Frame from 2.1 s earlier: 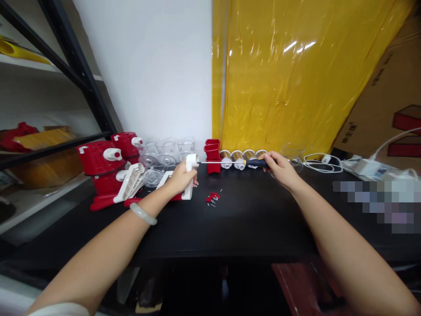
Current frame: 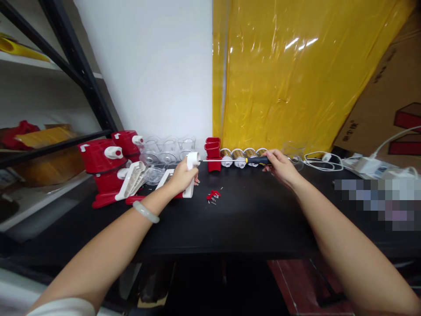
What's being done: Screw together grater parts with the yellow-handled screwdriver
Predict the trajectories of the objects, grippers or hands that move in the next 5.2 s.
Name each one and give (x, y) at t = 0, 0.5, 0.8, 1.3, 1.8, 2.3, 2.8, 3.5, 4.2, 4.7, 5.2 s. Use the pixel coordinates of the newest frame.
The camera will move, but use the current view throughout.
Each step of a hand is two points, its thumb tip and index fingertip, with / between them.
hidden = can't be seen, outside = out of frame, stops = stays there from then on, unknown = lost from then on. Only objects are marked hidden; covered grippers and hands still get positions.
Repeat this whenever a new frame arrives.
yellow and black screwdriver: (247, 160) (249, 162) (245, 159) (248, 161) (250, 161) (252, 163) (251, 160) (252, 158) (253, 160) stops
left hand: (197, 173)/(197, 164) (200, 176)/(199, 166) (196, 172)/(196, 163) (198, 175)/(199, 166) (200, 178)/(201, 167) (202, 179)/(203, 168) stops
right hand: (265, 153)/(263, 157) (267, 149)/(264, 161) (261, 161)/(265, 149) (265, 153)/(268, 152) (268, 150)/(269, 156) (268, 149)/(268, 157) (270, 150)/(270, 154) (270, 155)/(275, 147) (276, 156)/(278, 149) (273, 159)/(277, 148) (273, 158)/(275, 151)

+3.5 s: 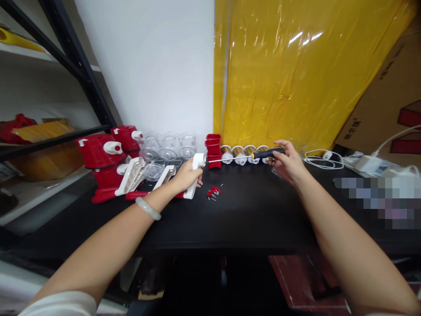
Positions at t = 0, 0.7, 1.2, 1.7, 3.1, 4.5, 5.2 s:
right hand: (272, 152)/(277, 144) (278, 153)/(280, 146) (275, 157)/(279, 145) (275, 155)/(277, 148) (274, 145)/(273, 155) (269, 158)/(271, 151) (272, 146)/(266, 156)

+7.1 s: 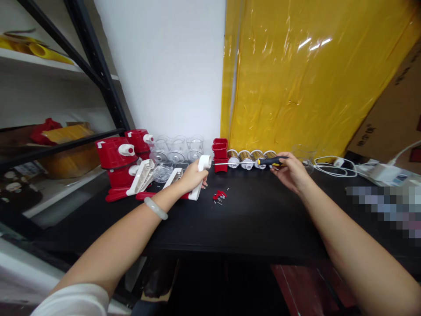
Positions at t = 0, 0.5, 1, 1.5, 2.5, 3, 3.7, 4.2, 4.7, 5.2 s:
yellow and black screwdriver: (259, 162) (258, 163) (257, 165) (258, 165) (262, 162) (258, 168) (252, 170) (248, 178) (251, 178) (265, 179)
white crank handle with red grip: (198, 181) (197, 180) (197, 179) (197, 180) (198, 179) (201, 179) (216, 187) (214, 181) (211, 174) (215, 170)
left hand: (206, 176)/(207, 167) (205, 176)/(207, 167) (206, 174)/(206, 166) (207, 175)/(207, 167) (207, 173)/(206, 166) (215, 176)/(210, 166) (219, 191)/(220, 184) (224, 182)/(217, 177) (212, 168)/(214, 159) (217, 184)/(214, 163)
right hand: (278, 161)/(280, 157) (278, 152)/(276, 161) (276, 152)/(272, 163) (275, 155)/(274, 162) (279, 151)/(279, 160) (275, 157)/(275, 163) (265, 163)/(268, 167) (260, 184)/(259, 179) (259, 176)/(258, 172) (216, 170)/(220, 182)

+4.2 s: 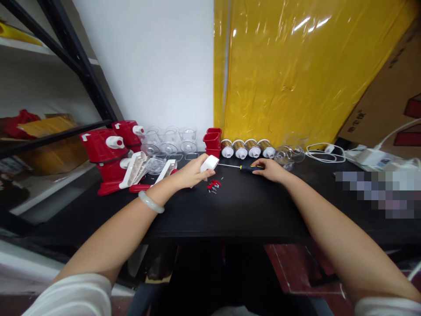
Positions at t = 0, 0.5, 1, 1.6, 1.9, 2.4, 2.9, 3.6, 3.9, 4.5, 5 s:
white crank handle with red grip: (204, 170) (199, 162) (202, 155) (214, 168) (217, 166) (190, 147) (189, 170) (193, 181) stops
white plastic handle cover: hidden hidden hidden hidden hidden (222, 154) (226, 155) (220, 163) (219, 161) (153, 164) (159, 166)
left hand: (216, 172)/(210, 168) (204, 158)/(206, 150) (210, 174)/(206, 152) (215, 182)/(215, 161) (215, 181)/(214, 160) (194, 156)/(189, 140) (206, 160)/(201, 159) (207, 169)/(203, 165) (216, 169)/(217, 157) (154, 167)/(150, 168) (161, 172)/(157, 171)
right hand: (253, 173)/(252, 168) (252, 165)/(251, 161) (208, 159)/(213, 171) (212, 165)/(211, 174) (213, 163)/(215, 172) (228, 151)/(227, 160) (234, 146)/(236, 157) (225, 154)/(229, 163) (226, 153)/(229, 162) (218, 157)/(216, 169) (216, 160)/(215, 172)

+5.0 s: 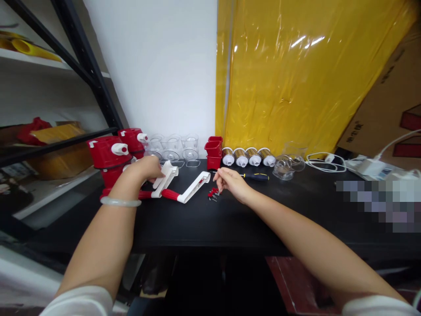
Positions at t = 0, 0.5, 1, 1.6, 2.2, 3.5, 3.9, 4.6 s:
white crank handle with red grip: (193, 188) (193, 188) (198, 182) (206, 185) (208, 184) (213, 178) (212, 182) (211, 184)
white plastic handle cover: (161, 174) (159, 178) (156, 182) stops
left hand: (163, 179)/(159, 178) (195, 171)/(185, 171) (201, 185)/(199, 182) (214, 187)/(210, 186) (215, 188)/(212, 186) (215, 182)/(214, 180) (216, 187)/(219, 176) (214, 190)/(216, 180)
right hand: (216, 169)/(215, 180) (216, 169)/(216, 179) (217, 176)/(217, 179) (215, 181)/(214, 181) (215, 182)/(214, 182) (220, 176)/(222, 163) (217, 181)/(220, 171) (217, 181)/(219, 172)

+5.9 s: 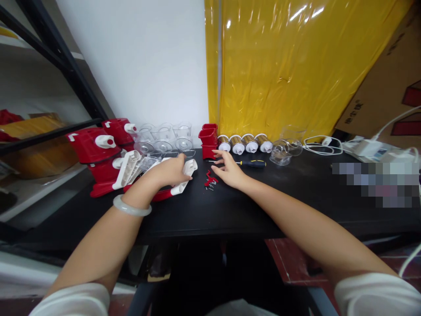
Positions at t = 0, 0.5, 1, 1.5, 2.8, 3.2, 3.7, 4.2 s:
white crank handle with red grip: (183, 178) (166, 180) (161, 180) (157, 171) stops
clear plastic grater housing: (286, 147) (286, 147) (286, 147) (286, 147) hidden (228, 155) (200, 147) (192, 146)
left hand: (191, 179)/(185, 161) (175, 184)/(168, 178) (171, 181)/(159, 182) (172, 176)/(167, 158) (216, 171)/(219, 156) (233, 165)/(221, 151) (184, 143)/(198, 144) (173, 145)/(191, 145)
right hand: (212, 168)/(211, 152) (212, 169)/(211, 157) (212, 169)/(211, 158) (238, 130)/(239, 125) unknown

